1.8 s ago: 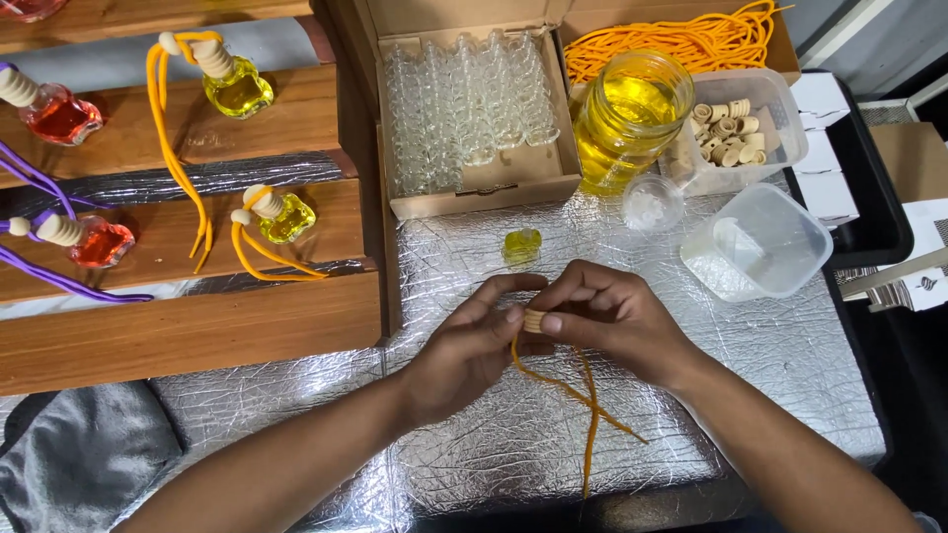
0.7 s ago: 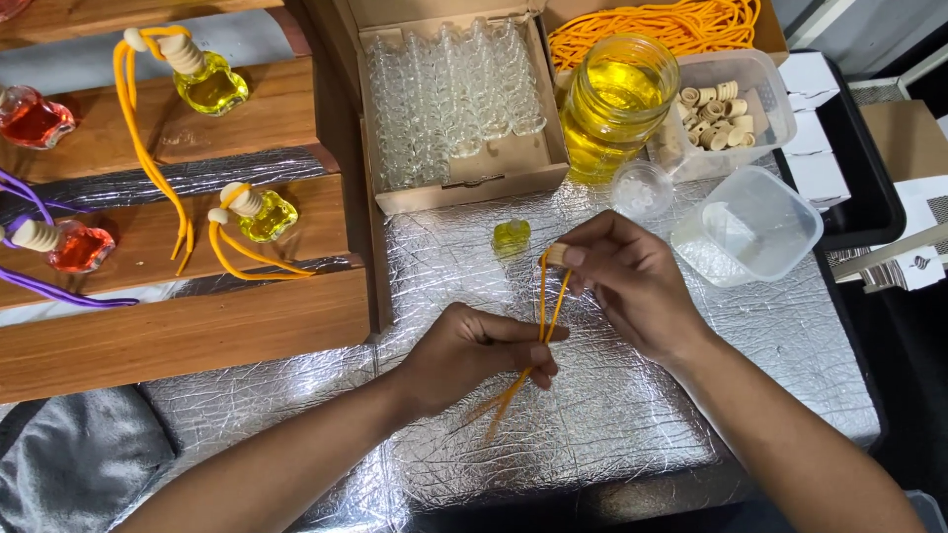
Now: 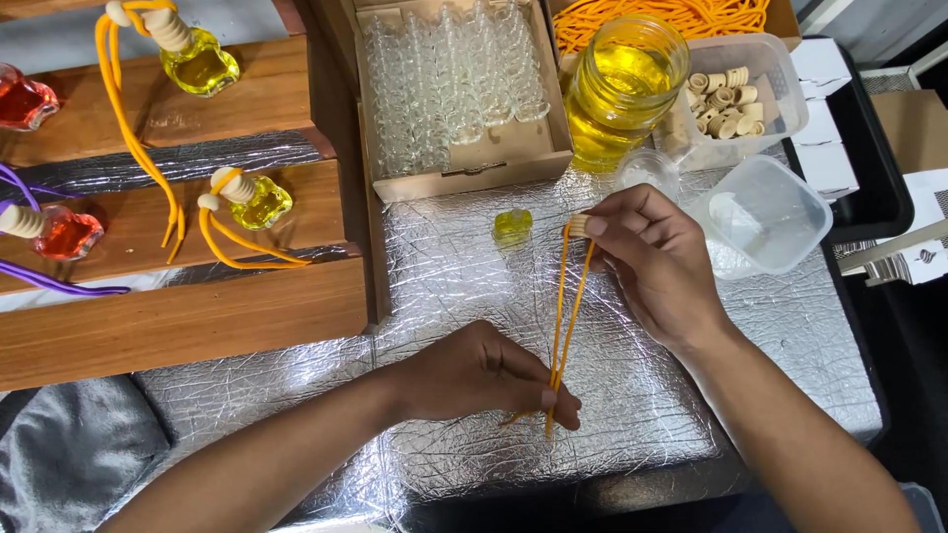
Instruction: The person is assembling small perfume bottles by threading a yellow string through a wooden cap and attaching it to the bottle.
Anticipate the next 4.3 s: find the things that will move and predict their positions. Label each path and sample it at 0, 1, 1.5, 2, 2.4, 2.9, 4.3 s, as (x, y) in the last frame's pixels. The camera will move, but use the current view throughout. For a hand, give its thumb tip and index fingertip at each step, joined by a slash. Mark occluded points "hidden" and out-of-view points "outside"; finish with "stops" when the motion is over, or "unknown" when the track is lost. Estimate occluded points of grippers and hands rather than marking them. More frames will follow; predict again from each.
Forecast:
wooden bottle cap: (578, 225) (600, 202) (596, 205) (580, 219) (552, 258) (518, 319) (517, 221)
yellow-orange string: (560, 329) (568, 319) (566, 322) (564, 330) (553, 341) (557, 396) (519, 303)
small glass bottle of yellow perfume: (511, 228) (511, 228) (511, 228) (511, 228) (511, 228) (509, 224) (502, 247)
left hand: (557, 398)/(580, 399) (555, 442)/(550, 451) (549, 457)/(539, 464) (569, 451)/(552, 464) (509, 268)/(533, 243) (507, 266)/(526, 240) (501, 270)/(493, 238)
right hand: (589, 226)/(592, 212) (610, 206)/(621, 196) (607, 207)/(617, 194) (590, 221)/(595, 212) (561, 258)/(557, 241) (524, 319)/(523, 302) (523, 233)/(513, 209)

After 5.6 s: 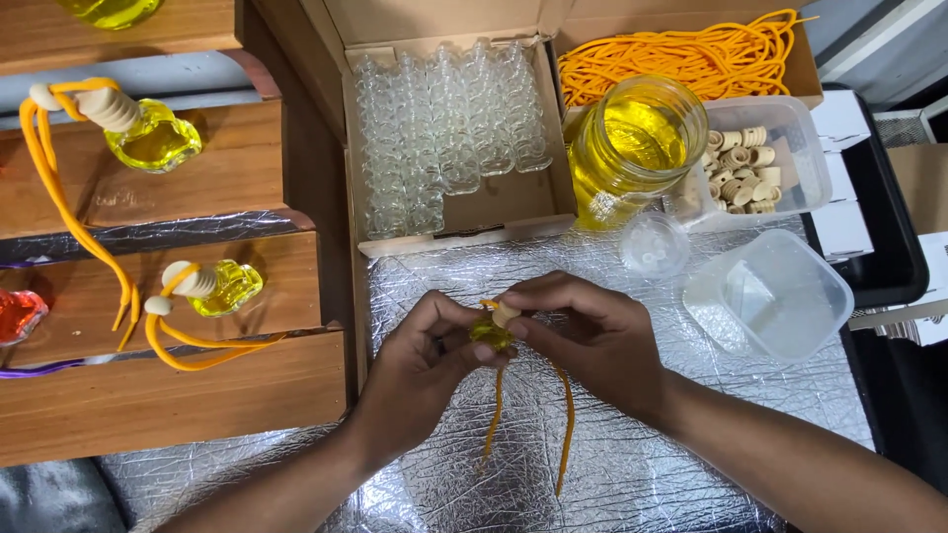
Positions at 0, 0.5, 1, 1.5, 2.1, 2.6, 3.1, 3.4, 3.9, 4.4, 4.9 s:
yellow-orange string: (499, 397) (481, 396) (483, 394) (473, 398) (466, 397) (469, 402) (472, 399) (474, 410) stops
left hand: (491, 349)/(483, 338) (504, 364)/(506, 319) (485, 342)/(488, 329) (500, 361)/(502, 321) (474, 335)/(484, 334) (502, 364)/(506, 338) (475, 337)/(494, 330) (477, 345)/(494, 337) (503, 372)/(482, 350) (502, 369)/(484, 355) (485, 353)/(506, 332)

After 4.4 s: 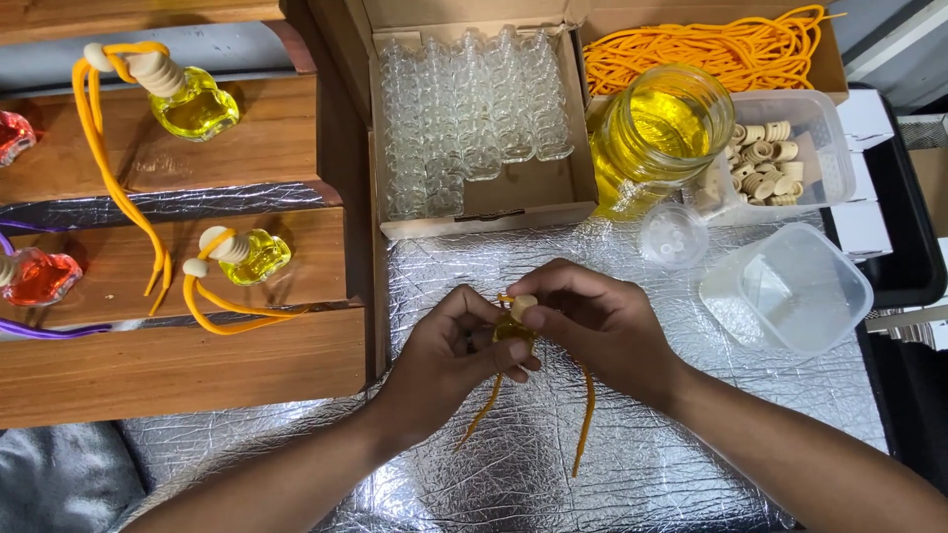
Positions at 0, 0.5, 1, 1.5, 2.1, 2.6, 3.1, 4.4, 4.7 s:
wooden bottle cap: (523, 306) (526, 301) (530, 311) (542, 321) (534, 320) (530, 321) (530, 322) (533, 315) (527, 331)
yellow-orange string: (492, 397) (489, 394) (493, 398) (490, 405) (484, 397) (494, 326) (496, 314) (578, 377) (533, 310)
small glass bottle of yellow perfume: (512, 332) (514, 327) (519, 342) (512, 348) (525, 352) (510, 346) (525, 348) (520, 336) (505, 354)
left hand: (522, 350)/(503, 337) (506, 333)/(525, 316) (516, 352)/(545, 333) (534, 367)/(518, 351) (524, 355)/(537, 342) (533, 368)/(523, 351) (522, 360)/(533, 336) (510, 340)/(519, 327) (488, 330)/(527, 331)
right hand: (529, 317)/(517, 298) (534, 309)/(516, 292) (533, 324)/(498, 310) (521, 336)/(516, 328) (522, 339)/(493, 332) (525, 336)/(498, 320) (535, 319)/(500, 325) (576, 305)/(520, 275) (518, 369)/(507, 283)

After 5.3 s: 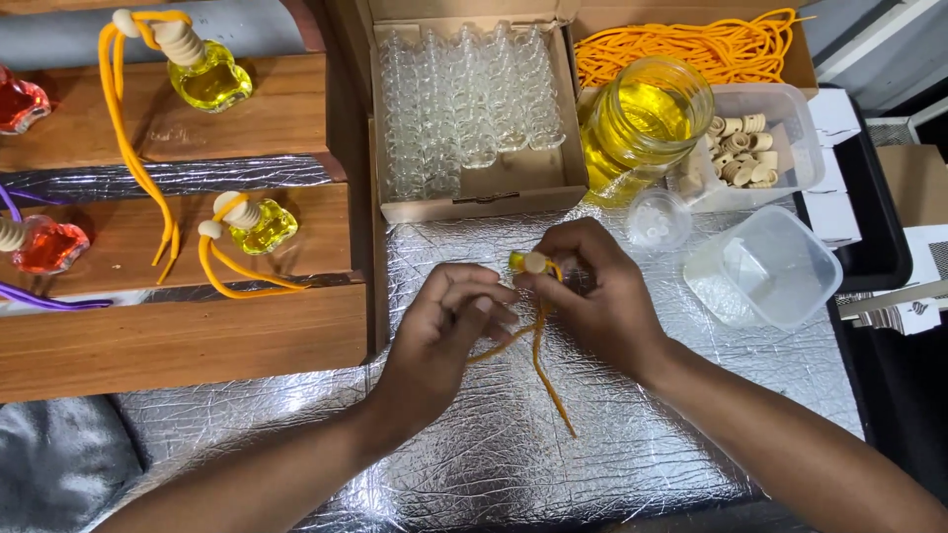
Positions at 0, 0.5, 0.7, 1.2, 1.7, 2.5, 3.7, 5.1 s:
yellow-orange string: (536, 338) (514, 346) (523, 384) (508, 307) (501, 340) (493, 308) (512, 287) (505, 317)
left hand: (483, 300)/(494, 280) (495, 327)/(516, 322) (483, 350)/(532, 338) (470, 318)/(499, 332) (473, 312)/(500, 320) (528, 415)/(534, 423) (490, 318)/(517, 330) (502, 307)/(516, 300)
right hand: (526, 277)/(539, 254) (521, 292)/(548, 289) (523, 294)/(546, 278) (515, 332)/(522, 333) (525, 323)/(564, 333) (528, 337)/(557, 339) (550, 303)/(561, 312) (515, 321)/(522, 325)

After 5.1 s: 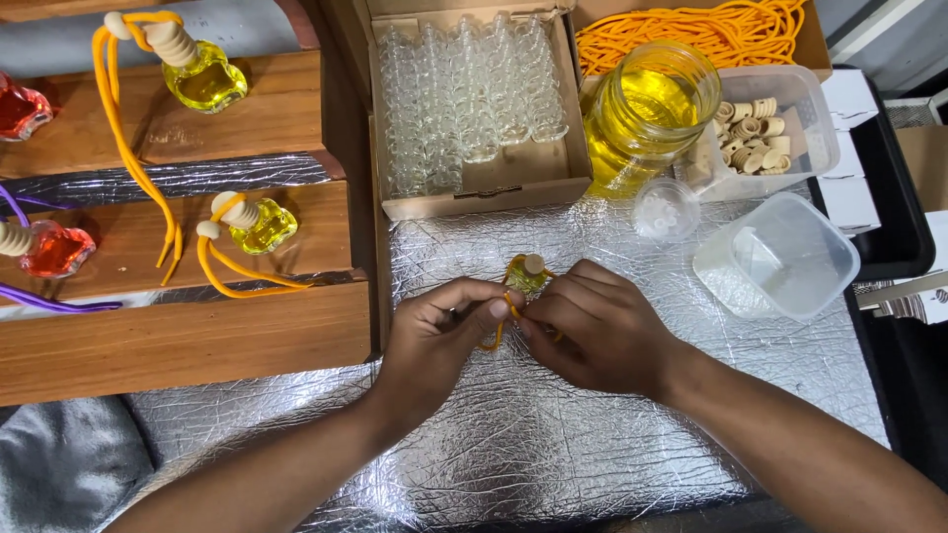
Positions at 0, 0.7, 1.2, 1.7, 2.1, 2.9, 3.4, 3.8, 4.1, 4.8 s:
yellow-orange string: (507, 314) (510, 325) (509, 329) (511, 340) (527, 321) (526, 315) (516, 307) (519, 311) (523, 316) (510, 333)
left hand: (504, 305)/(518, 297) (508, 307)/(521, 294) (511, 306)/(522, 291) (516, 316)/(528, 306) (525, 328)/(540, 307) (525, 323)/(540, 319) (514, 311)/(523, 322) (518, 315)/(528, 325) (518, 321)/(529, 331) (513, 310)/(530, 309)
right hand: (517, 318)/(524, 322) (524, 302)/(522, 289) (521, 302)/(515, 294) (524, 308)/(523, 307) (536, 304)/(536, 306) (538, 303)/(538, 308) (539, 303)/(515, 295) (531, 301)/(514, 293) (534, 299)/(522, 298) (527, 303)/(530, 312)

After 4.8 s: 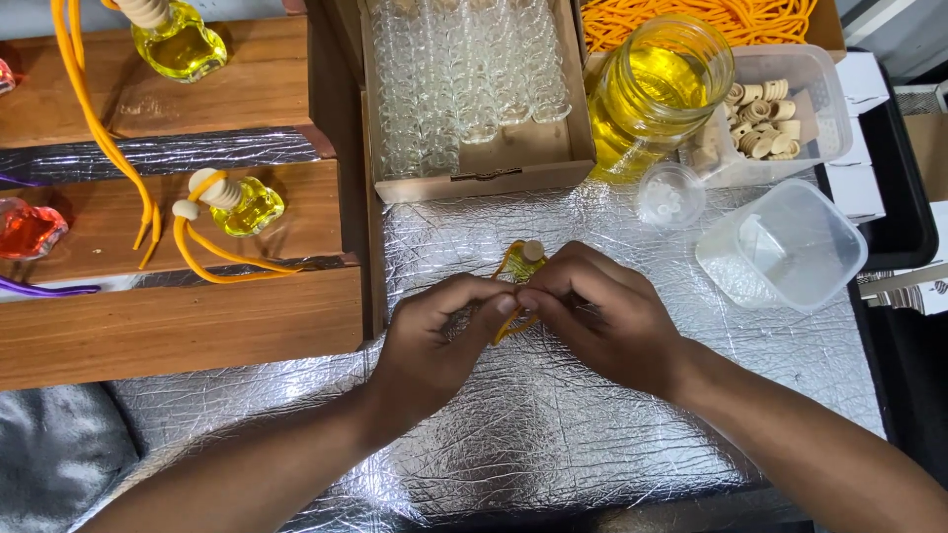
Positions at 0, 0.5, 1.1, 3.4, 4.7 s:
yellow-orange string: (507, 323) (517, 326) (520, 304) (525, 321) (527, 315)
left hand: (509, 298)/(527, 298) (517, 309)/(531, 298) (516, 320)/(526, 317) (482, 325)/(485, 324) (520, 322)/(525, 320)
right hand: (524, 291)/(527, 300) (527, 287)/(532, 299) (541, 308)/(547, 292) (781, 93)/(751, 120) (557, 309)/(565, 295)

